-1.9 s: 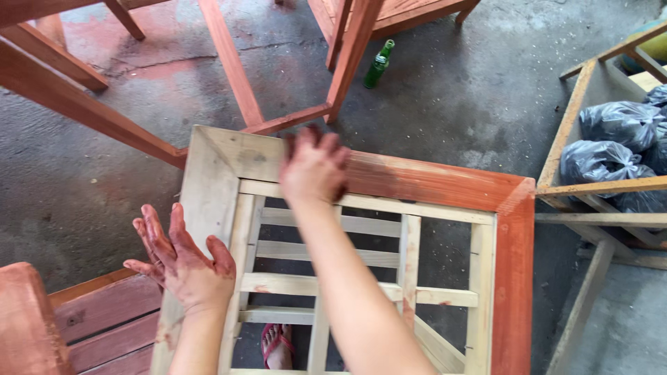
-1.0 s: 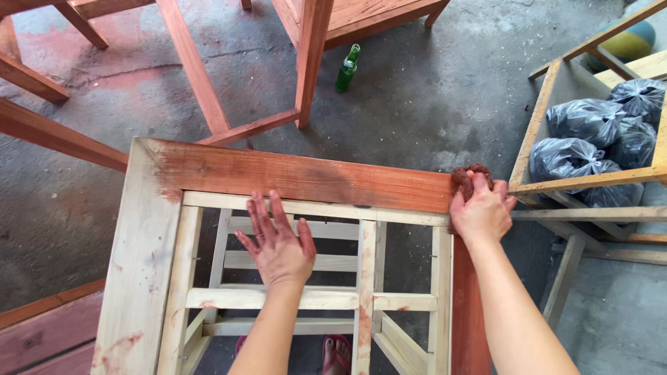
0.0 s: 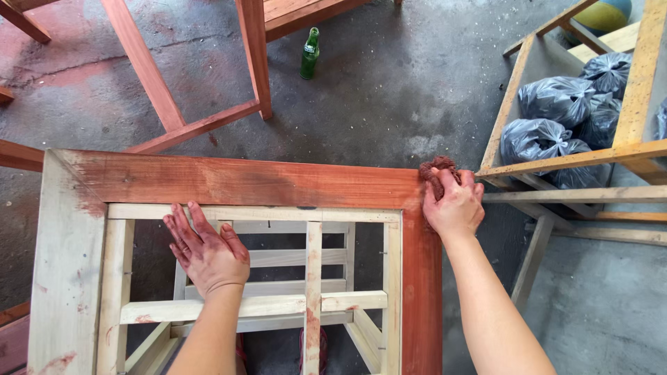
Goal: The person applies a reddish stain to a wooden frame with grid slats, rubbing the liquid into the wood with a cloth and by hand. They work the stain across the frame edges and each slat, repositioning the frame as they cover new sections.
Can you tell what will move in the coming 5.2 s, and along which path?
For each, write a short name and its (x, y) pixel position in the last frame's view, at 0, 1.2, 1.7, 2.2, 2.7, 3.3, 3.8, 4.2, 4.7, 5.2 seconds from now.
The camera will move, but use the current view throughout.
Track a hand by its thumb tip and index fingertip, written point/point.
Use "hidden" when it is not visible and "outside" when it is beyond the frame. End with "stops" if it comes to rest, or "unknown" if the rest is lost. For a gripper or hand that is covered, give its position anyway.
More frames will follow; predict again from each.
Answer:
stain-soaked reddish-brown cloth: (438, 172) (67, 144) (98, 168) (94, 258) (62, 128) outside (73, 265) (78, 309) (87, 257) outside
left hand: (226, 225)/(190, 202) (75, 270)/(41, 255) (92, 265)/(67, 249) (84, 270)/(62, 254) (83, 259)/(56, 239) outside (37, 325)/(38, 309) (34, 330)/(35, 310) (9, 361)/(11, 340) (36, 370)/(38, 350)
right hand: (426, 187)/(434, 172) (48, 168)/(40, 138) (97, 197)/(90, 178) (101, 276)/(82, 251) (52, 134)/(49, 96) outside (79, 279)/(49, 251) (94, 328)/(47, 288) (100, 272)/(69, 244) outside

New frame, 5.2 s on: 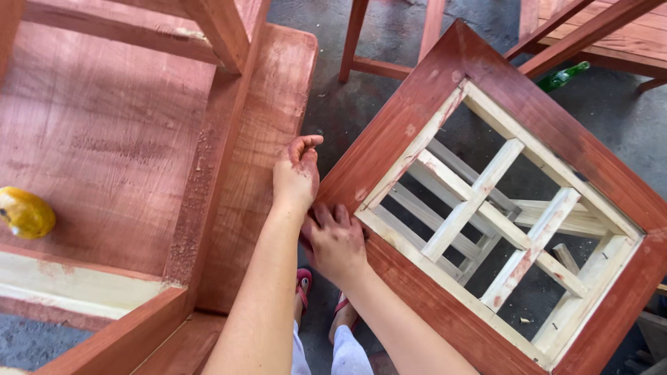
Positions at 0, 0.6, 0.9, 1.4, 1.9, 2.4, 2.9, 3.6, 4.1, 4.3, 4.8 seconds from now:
stain-soaked reddish-brown cloth: (318, 231) (364, 171) (400, 134) (393, 137) (402, 87) (459, 31) (458, 103) (469, 122) (440, 99) (486, 142) (565, 208)
left hand: (310, 152)/(317, 141) (327, 151)/(333, 137) (339, 164)/(333, 140) (330, 126)/(330, 110) (360, 94)/(364, 82) (384, 121)/(384, 106) (413, 129)/(411, 94) (400, 136)/(403, 94) (395, 119)/(400, 82) (442, 136)/(452, 108) (460, 172)/(459, 155)
right hand: (304, 244)/(300, 214) (367, 193)/(361, 160) (394, 154)/(404, 122) (383, 151)/(399, 110) (399, 101)/(405, 77) (455, 38)/(469, 21) (451, 125)/(453, 98) (464, 130)/(468, 120) (435, 99)/(437, 92) (479, 151)/(483, 142) (558, 206)/(562, 203)

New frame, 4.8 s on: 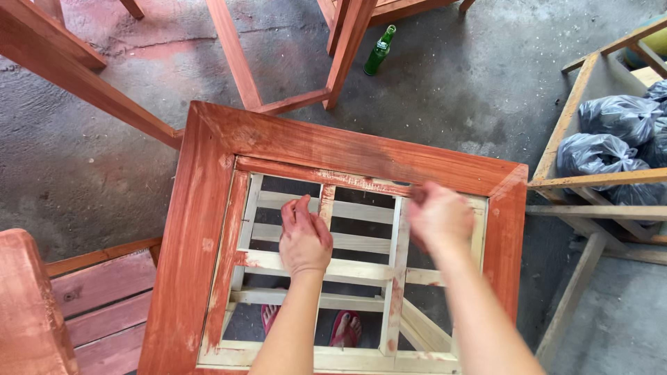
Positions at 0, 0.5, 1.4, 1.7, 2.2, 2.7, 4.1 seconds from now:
stain-soaked reddish-brown cloth: (420, 200) (358, 188) (366, 193) (313, 189) (296, 186) (437, 202) (458, 264)
left hand: (314, 217)/(306, 199) (297, 220)/(292, 208) (307, 229)/(297, 210) (311, 228)/(293, 208) (308, 224)/(288, 207) (295, 227)/(286, 209) (396, 229)/(372, 203)
right hand: (412, 203)/(417, 195) (348, 190)/(347, 184) (357, 203)/(361, 192) (310, 195)/(305, 181) (297, 191)/(297, 184) (428, 207)/(432, 202) (455, 253)/(463, 254)

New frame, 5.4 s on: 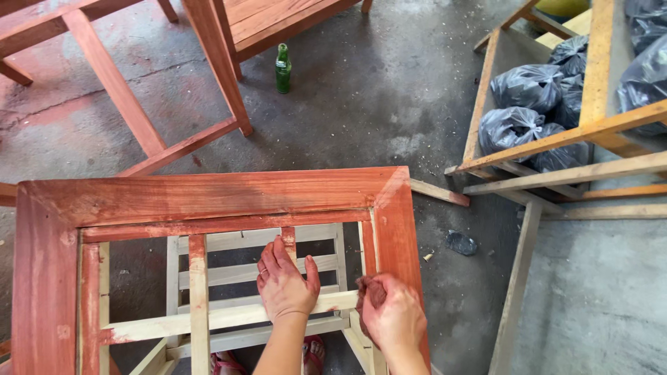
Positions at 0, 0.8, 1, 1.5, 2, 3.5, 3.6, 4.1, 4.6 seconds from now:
stain-soaked reddish-brown cloth: (371, 294) (371, 296) (374, 330) (361, 368) outside outside outside outside (219, 351)
left hand: (308, 256)/(276, 235) (303, 242)/(273, 222) (306, 283)/(288, 257) (234, 370)/(211, 348) outside outside outside outside (158, 360)/(147, 340)
right hand: (364, 282)/(372, 282) (365, 301)/(376, 281) (369, 339)/(380, 315) (351, 370)/(361, 354) outside outside outside outside (200, 348)/(211, 333)

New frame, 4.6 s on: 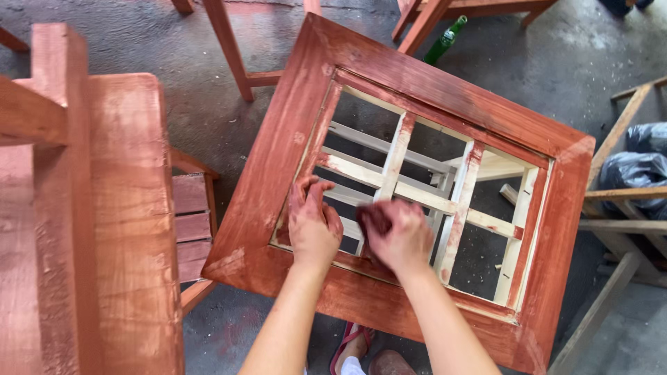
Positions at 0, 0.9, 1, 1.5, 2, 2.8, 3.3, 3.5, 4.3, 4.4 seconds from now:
stain-soaked reddish-brown cloth: (375, 224) (377, 208) (384, 171) (378, 185) (315, 169) (436, 225) (374, 192) (440, 214) (493, 241) (467, 232)
left hand: (324, 208)/(328, 186) (351, 155)/(360, 138) (347, 153)/(355, 136) (346, 164)/(359, 142) (283, 123)/(296, 99) (348, 153)/(359, 137) (358, 169)/(372, 151) (386, 176)/(397, 160) (403, 184)/(413, 171) (396, 179)/(404, 165)
right hand: (360, 214)/(373, 207) (372, 203)/(385, 193) (383, 160)/(396, 155) (373, 187)/(382, 174) (304, 176)/(326, 154) (431, 223)/(440, 212) (367, 194)/(379, 178) (431, 209)/(440, 197) (485, 240)/(501, 229) (458, 235)/(469, 225)

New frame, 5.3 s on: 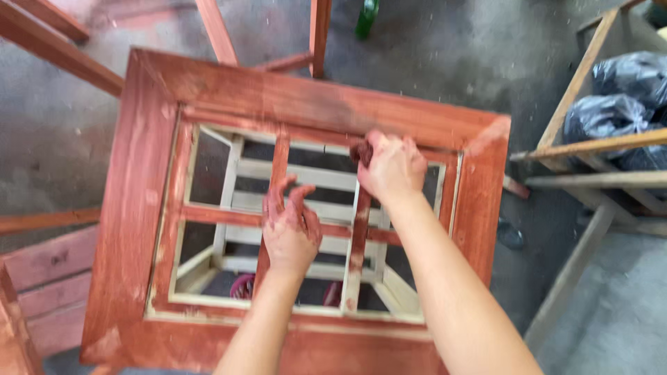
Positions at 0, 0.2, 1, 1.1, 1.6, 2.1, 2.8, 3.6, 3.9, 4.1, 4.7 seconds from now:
stain-soaked reddish-brown cloth: (363, 154) (363, 200) (352, 301) (356, 270) (344, 316) (377, 231) (343, 232) (297, 271) (276, 315) (211, 324) (291, 324)
left hand: (305, 211)/(309, 189) (304, 213)/(308, 192) (306, 232)/(311, 210) (305, 233)/(312, 210) (308, 226)/(314, 203) (249, 222)/(251, 199) (196, 226)/(198, 204) (205, 229)/(208, 207) (174, 228)/(176, 206) (157, 232)/(158, 206) (162, 257)/(163, 236)
right hand: (361, 158)/(371, 147) (355, 203)/(371, 199) (346, 305)/(355, 300) (345, 263)/(358, 264) (347, 329)/(353, 319) (372, 221)/(382, 211) (336, 229)/(351, 210) (288, 278)/(296, 257) (275, 332)/(285, 315) (188, 316)/(209, 301) (268, 307)/(281, 287)

